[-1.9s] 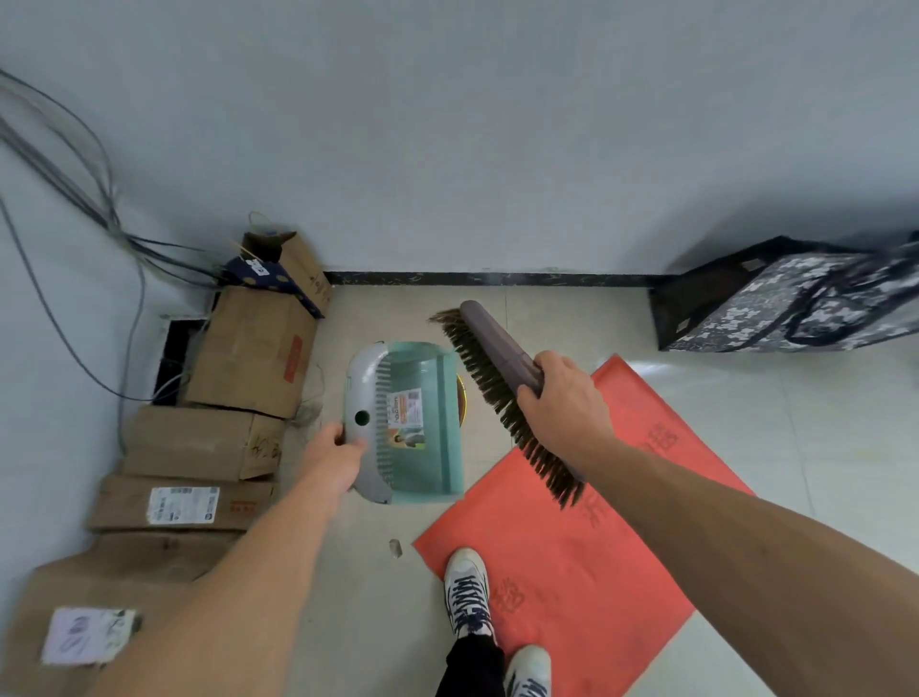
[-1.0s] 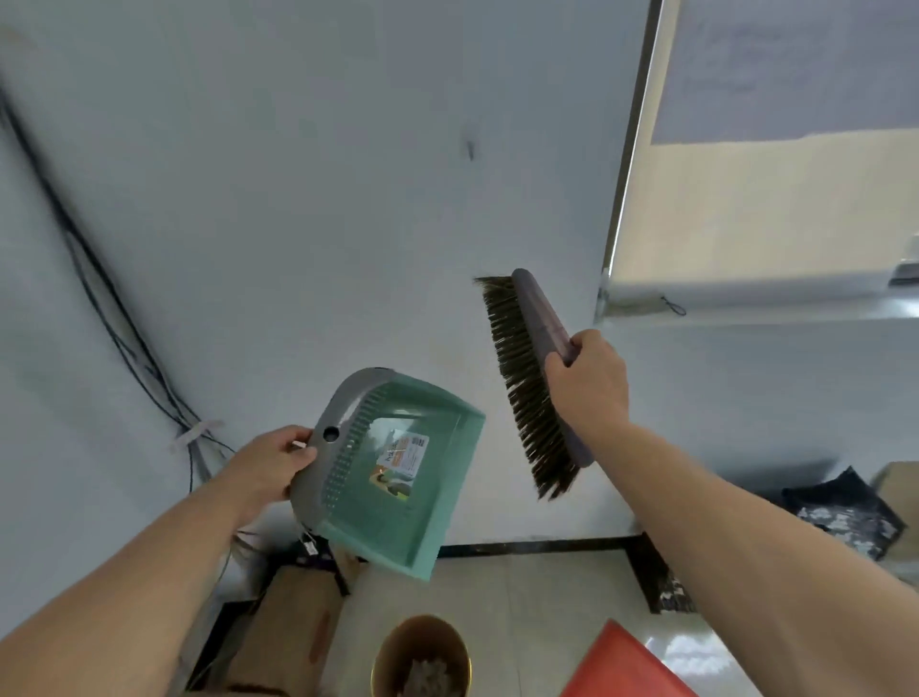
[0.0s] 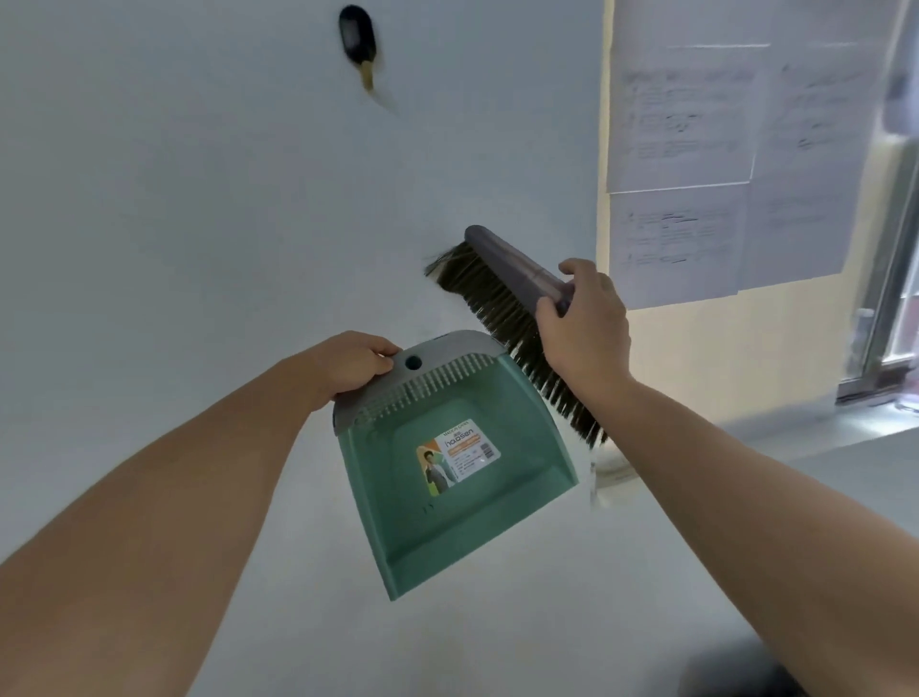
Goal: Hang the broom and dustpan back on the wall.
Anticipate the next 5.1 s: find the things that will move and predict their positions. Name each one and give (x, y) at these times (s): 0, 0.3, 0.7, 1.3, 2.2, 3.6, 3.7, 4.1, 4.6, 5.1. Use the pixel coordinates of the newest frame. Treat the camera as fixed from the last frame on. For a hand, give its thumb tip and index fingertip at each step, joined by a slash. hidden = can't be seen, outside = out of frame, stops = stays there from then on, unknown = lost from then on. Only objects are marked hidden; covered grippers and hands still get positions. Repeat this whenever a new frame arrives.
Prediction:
green dustpan: (448, 457) (466, 445) (448, 452) (457, 456) (447, 456) stops
purple broom head with dark bristles: (523, 316) (525, 297) (516, 293) (502, 283) (461, 281) (415, 308) (414, 310) (414, 309) (413, 312) (429, 308)
left hand: (387, 359)/(408, 359) (417, 347)/(432, 348) (420, 348)/(428, 352) (408, 350)/(416, 352) (379, 323)/(373, 316) (362, 305)/(347, 285) (362, 307)/(345, 283) (352, 303)/(329, 278) (322, 305)/(296, 275) (308, 435)/(266, 359)
right hand: (548, 297)/(560, 265) (556, 278)/(565, 252) (551, 273)/(557, 253) (539, 268)/(544, 248) (502, 260)/(501, 238) (472, 284)/(466, 249) (471, 284)/(465, 249) (473, 286)/(470, 248) (466, 296)/(463, 248) (432, 433)/(436, 339)

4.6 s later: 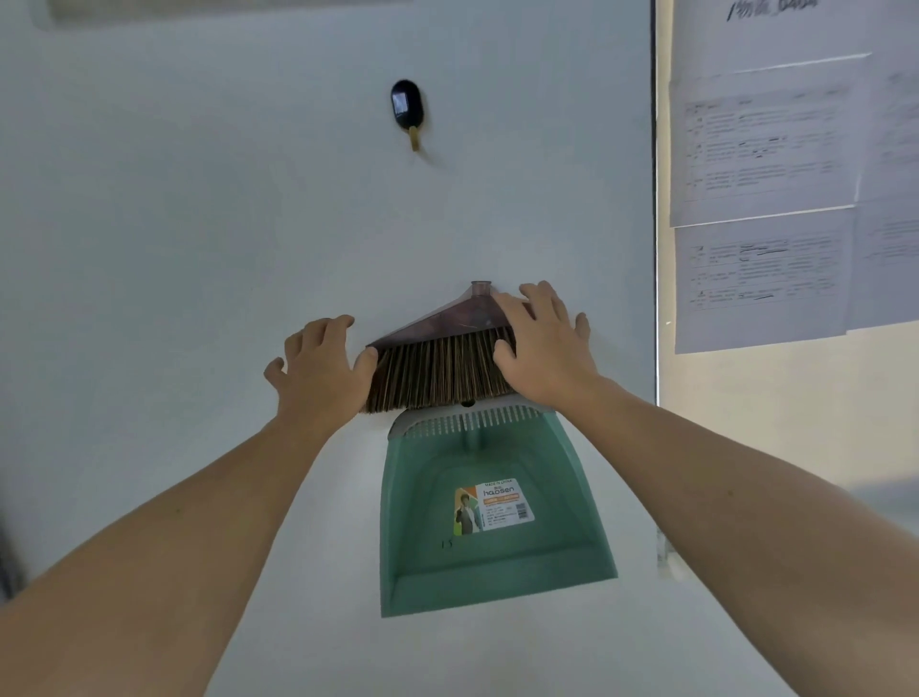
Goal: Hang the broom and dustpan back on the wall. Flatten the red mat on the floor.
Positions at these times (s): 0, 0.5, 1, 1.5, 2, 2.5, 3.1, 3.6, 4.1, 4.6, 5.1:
left hand: (365, 347)/(345, 319) (322, 477)/(293, 401) outside/(181, 614) outside unknown
right hand: (503, 339)/(502, 292) (440, 484)/(446, 388) outside/(446, 610) outside unknown

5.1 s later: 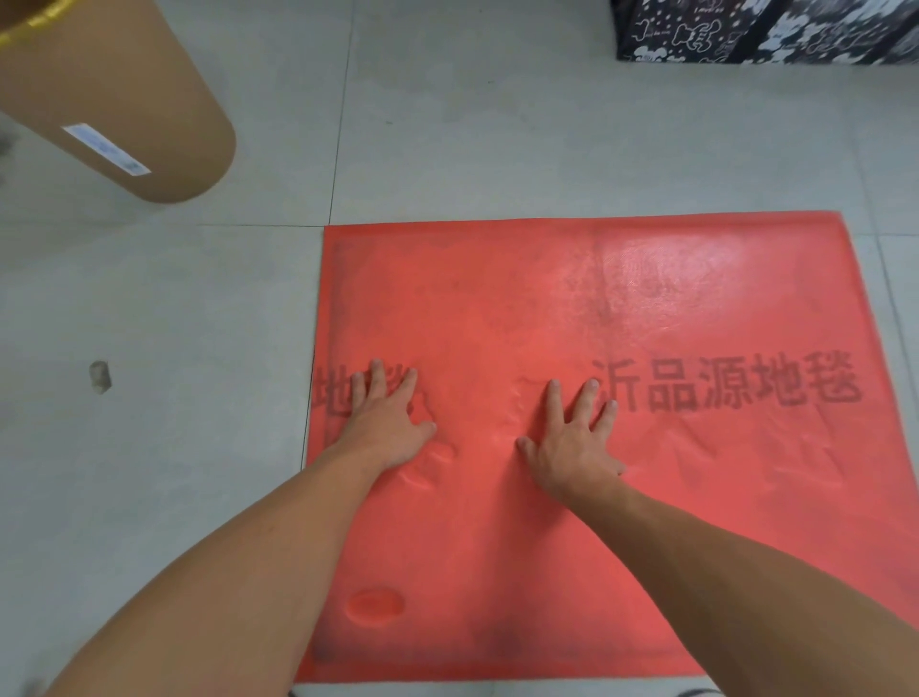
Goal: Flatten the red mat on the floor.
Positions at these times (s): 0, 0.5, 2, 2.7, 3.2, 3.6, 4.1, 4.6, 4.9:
left hand: (433, 421)/(409, 364) (429, 428)/(412, 365) (428, 422)/(409, 367) (421, 396)/(393, 336) (419, 402)/(393, 337) (419, 400)/(395, 336) (394, 311)/(383, 291) (397, 278)/(367, 226) (390, 289)/(346, 230)
right hand: (520, 436)/(556, 380) (516, 440)/(557, 385) (514, 443)/(555, 388) (483, 396)/(507, 345) (469, 292)/(505, 230) (467, 295)/(504, 233) (469, 292)/(505, 226) stops

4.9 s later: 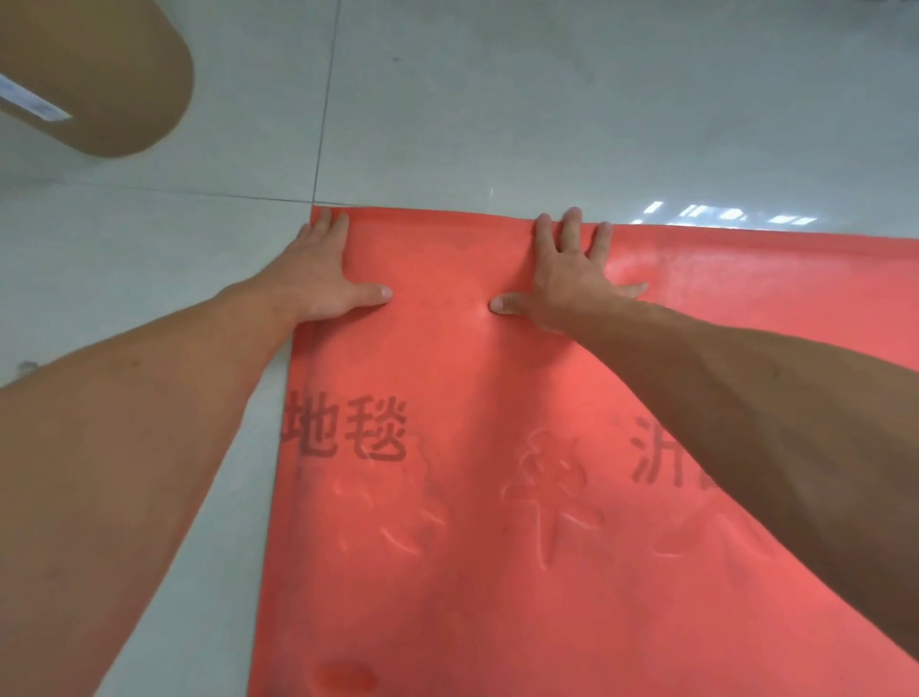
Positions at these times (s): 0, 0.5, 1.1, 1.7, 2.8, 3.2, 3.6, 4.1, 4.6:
red floor mat: (640, 486) (640, 482) (638, 484) (641, 486) (636, 484) (618, 482) stops
left hand: (387, 291)/(335, 208) (451, 266)/(410, 204) (426, 269)/(390, 199) (496, 257)/(488, 205) (344, 299)/(316, 246) (380, 339)/(360, 280) (385, 357)/(356, 281) (382, 356)/(352, 281) (377, 362)/(350, 286)
right hand: (490, 304)/(545, 214) (489, 303)/(543, 214) (489, 301)/(544, 211) (488, 299)/(520, 211) (488, 300)/(520, 213) (487, 298)/(488, 210) (365, 287)/(327, 219) (383, 275)/(341, 220) (715, 314)/(706, 243)

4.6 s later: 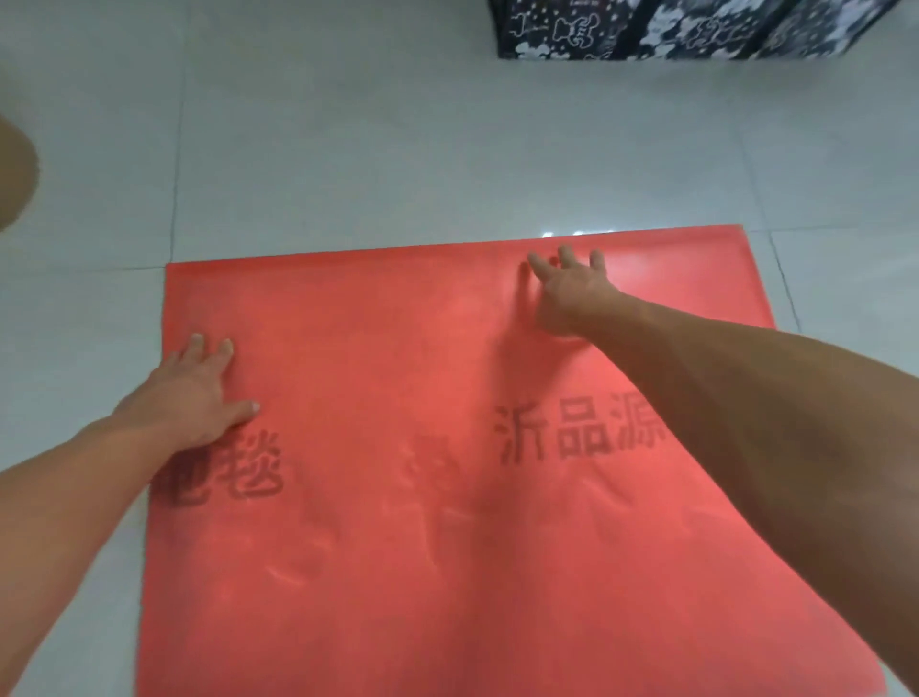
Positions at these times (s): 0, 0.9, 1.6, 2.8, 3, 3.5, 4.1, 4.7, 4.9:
red floor mat: (485, 474) (485, 474) (485, 474) (515, 463) stops
left hand: (255, 405)/(221, 338) (537, 334)/(523, 251) (597, 316)/(577, 238) (597, 312)/(584, 238) (596, 314)/(582, 238) (591, 319)/(579, 241) stops
right hand: (547, 308)/(531, 253) (643, 293)/(627, 233) (657, 286)/(635, 249) (697, 286)/(725, 235) (691, 286)/(722, 231) (698, 284)/(732, 234) (693, 289)/(722, 236) (687, 290)/(720, 238) (698, 289)/(722, 234)

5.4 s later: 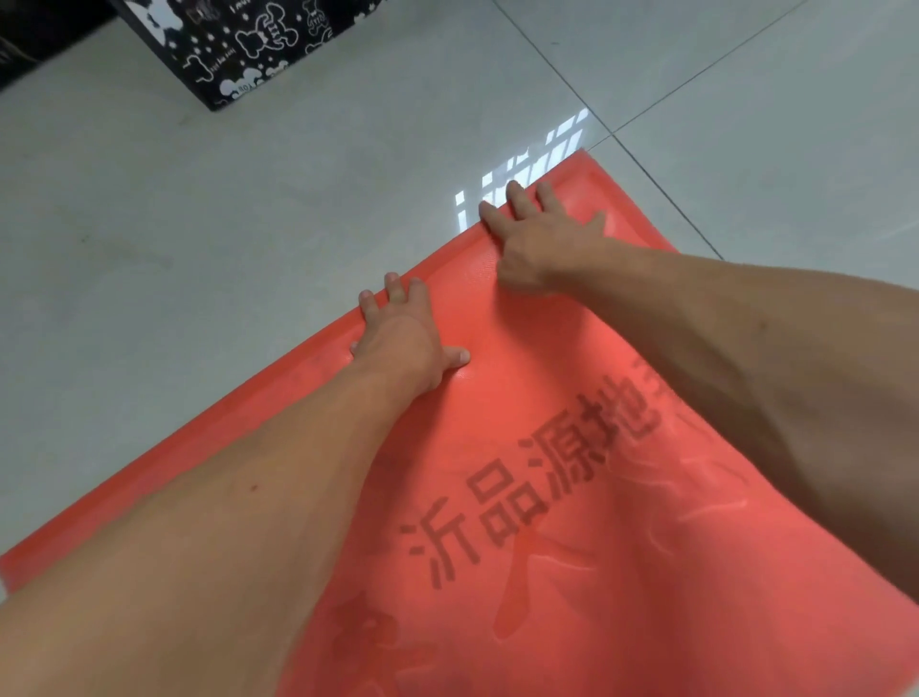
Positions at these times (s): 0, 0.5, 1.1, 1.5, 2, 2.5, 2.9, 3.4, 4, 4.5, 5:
left hand: (465, 353)/(411, 276) (461, 352)/(410, 279) (456, 353)/(404, 301) (447, 369)/(410, 309) (582, 559)/(571, 439) (570, 552)/(558, 428) outside/(639, 604) outside/(552, 642) outside outside outside
right hand: (514, 260)/(486, 200) (567, 265)/(583, 204) (701, 416)/(763, 366) (718, 464)/(792, 406) (716, 477)/(792, 405) (820, 618)/outside (816, 614)/(910, 561) (601, 613)/(568, 499) (597, 622)/(574, 504) outside/(379, 659) outside

